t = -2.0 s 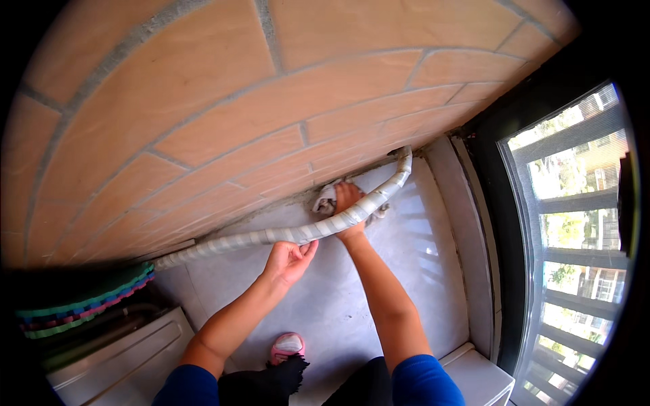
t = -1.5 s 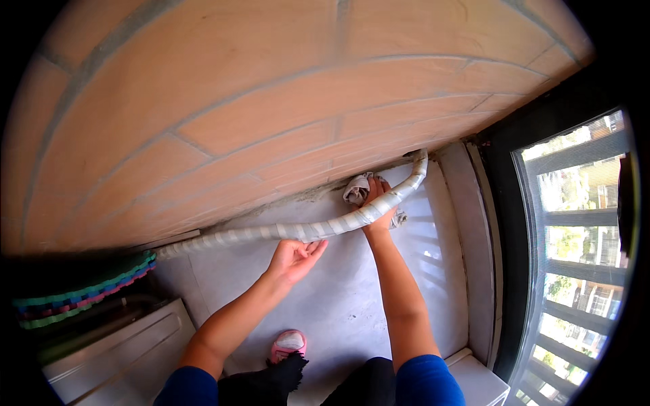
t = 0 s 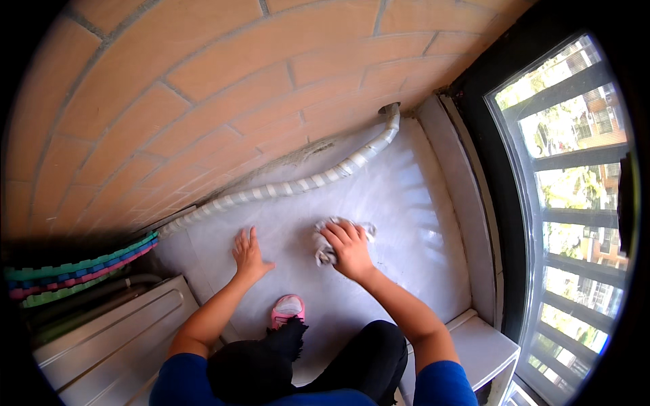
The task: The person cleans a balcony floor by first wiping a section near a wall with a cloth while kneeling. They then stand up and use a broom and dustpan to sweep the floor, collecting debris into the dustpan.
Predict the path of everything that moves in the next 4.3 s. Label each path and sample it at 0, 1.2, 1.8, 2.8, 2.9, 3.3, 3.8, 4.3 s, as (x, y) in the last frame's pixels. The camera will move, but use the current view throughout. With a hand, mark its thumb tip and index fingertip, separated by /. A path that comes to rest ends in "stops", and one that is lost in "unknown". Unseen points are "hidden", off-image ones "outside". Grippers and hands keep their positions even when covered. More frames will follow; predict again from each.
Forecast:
grey cleaning cloth: (337, 240) (351, 286) (332, 267) (370, 268) (382, 210) (364, 266) (422, 178) (452, 265)
left hand: (273, 266)/(254, 228) (269, 273)/(247, 231) (270, 272)/(248, 229) (265, 270)/(243, 226) (265, 269)/(244, 225) (262, 271)/(243, 227) stops
right hand: (335, 252)/(324, 230) (351, 295)/(341, 280) (331, 278)/(317, 272) (374, 272)/(369, 255) (386, 218)/(385, 197) (366, 274)/(361, 255) (422, 189)/(437, 176) (445, 271)/(462, 264)

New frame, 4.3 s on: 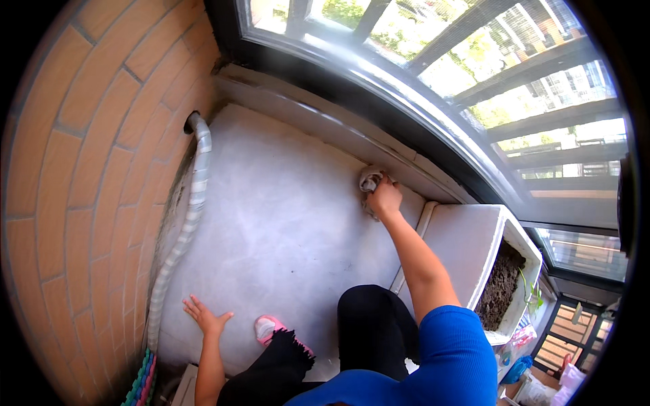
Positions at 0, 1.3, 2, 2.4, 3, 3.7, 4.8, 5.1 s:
grey cleaning cloth: (373, 185) (319, 228) (275, 182) (267, 199) (313, 295) (315, 309) (322, 321) (353, 335)
left hand: (231, 316)/(189, 296) (229, 314)/(189, 295) (234, 315)/(191, 295) (236, 315)/(190, 296) (231, 310)/(195, 293) (303, 358)/(297, 352) outside/(405, 404) (416, 403)/(408, 401)
right hand: (370, 195)/(381, 176) (324, 233)/(317, 210) (290, 187)/(279, 171) (276, 206)/(263, 189) (326, 300)/(309, 287) (327, 316)/(314, 300) (334, 322)/(320, 316) (355, 340)/(345, 330)

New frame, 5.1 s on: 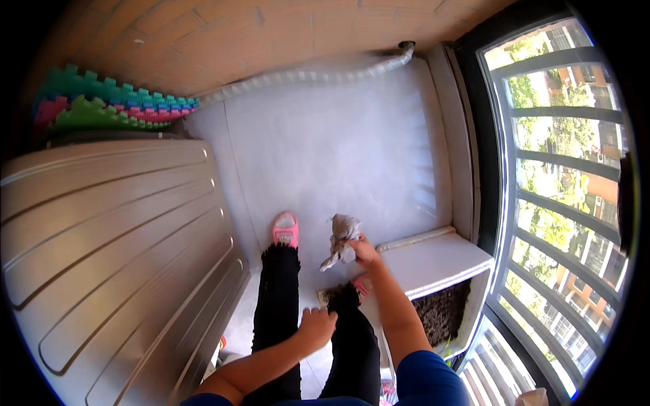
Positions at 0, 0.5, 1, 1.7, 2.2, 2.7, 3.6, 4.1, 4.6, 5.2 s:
grey cleaning cloth: (343, 238) (373, 279) (356, 318) outside outside outside outside outside outside outside
left hand: (332, 328)/(330, 319) (329, 342)/(333, 338) (264, 368)/(268, 364) outside outside outside outside outside outside outside
right hand: (343, 241)/(341, 230) (374, 287)/(374, 275) (358, 330)/(353, 315) outside outside outside outside outside outside unknown

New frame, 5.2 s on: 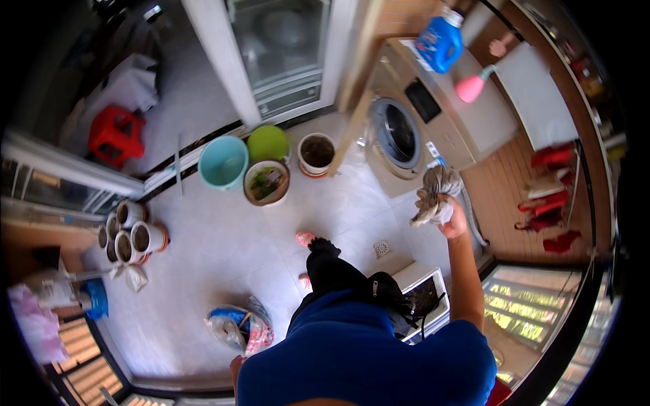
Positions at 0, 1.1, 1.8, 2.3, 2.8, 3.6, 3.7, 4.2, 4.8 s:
grey cleaning cloth: (437, 195) (313, 188) (275, 192) (268, 180) stops
left hand: (245, 353)/(245, 351) (291, 343)/(291, 341) (273, 316)/(273, 314) (270, 303)/(271, 303) (259, 308)/(261, 307) (212, 323)/(216, 322) (207, 322)/(210, 322) (158, 334)/(157, 326) (115, 362)/(110, 356)
right hand: (440, 194)/(423, 191) (311, 184)/(306, 189) (273, 182)/(273, 186) (252, 163)/(249, 174) (203, 174)/(205, 187) (123, 239)/(126, 248) (113, 248)/(118, 255) (119, 338)/(115, 346) (118, 347)/(122, 352)

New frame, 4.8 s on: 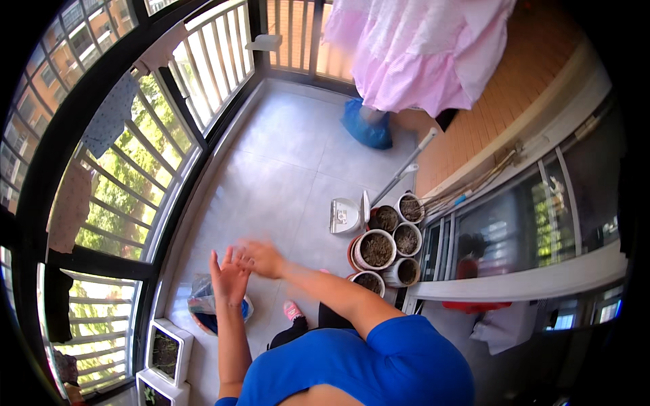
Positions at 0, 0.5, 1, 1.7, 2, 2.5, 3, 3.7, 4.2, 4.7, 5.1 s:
grey-handled broom: (399, 176) (394, 187) (388, 188) (315, 236) (274, 305) (239, 392) outside outside outside outside outside
white long-handled dustpan: (345, 215) (345, 215) (340, 217) (295, 258) (276, 330) (256, 395) outside outside outside outside outside
left hand: (216, 259)/(230, 252) (247, 307)/(250, 305) (286, 321)/(284, 320) (328, 301)/(323, 295) (312, 335)/(290, 331) (249, 393)/(246, 396) outside outside outside outside outside
right hand: (241, 263)/(235, 251) (402, 174)/(403, 170) (402, 175)/(400, 174) (348, 202)/(346, 198) (289, 284)/(290, 280) (241, 395)/(244, 395) outside outside outside outside outside

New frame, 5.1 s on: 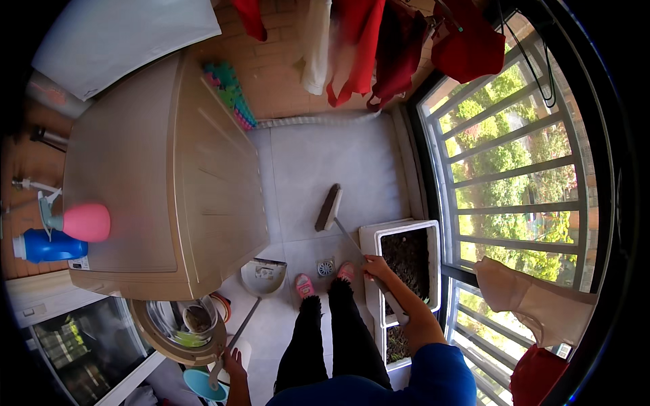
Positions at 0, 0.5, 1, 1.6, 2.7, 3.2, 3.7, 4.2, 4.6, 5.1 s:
grey-handled broom: (357, 249) (333, 225) (338, 196) (333, 186) (321, 146) (325, 139) (328, 138) (325, 146) (323, 132) (323, 126)
left hand: (225, 348)/(221, 348) (281, 338)/(278, 332) (320, 296)/(316, 291) (316, 296)/(314, 291) (368, 249)/(367, 245) (360, 245)/(362, 240) (360, 246)/(362, 240) (354, 242)/(356, 236) (350, 236)/(352, 230) (351, 235)/(354, 229)
right hand: (361, 267)/(362, 255) (342, 238)/(341, 228) (353, 215)/(350, 206) (358, 215)/(357, 200) (359, 154)/(356, 148) (359, 143)/(358, 138) (354, 144)/(353, 139) (363, 149)/(363, 147) (356, 133)/(356, 131) (355, 125)/(356, 124)

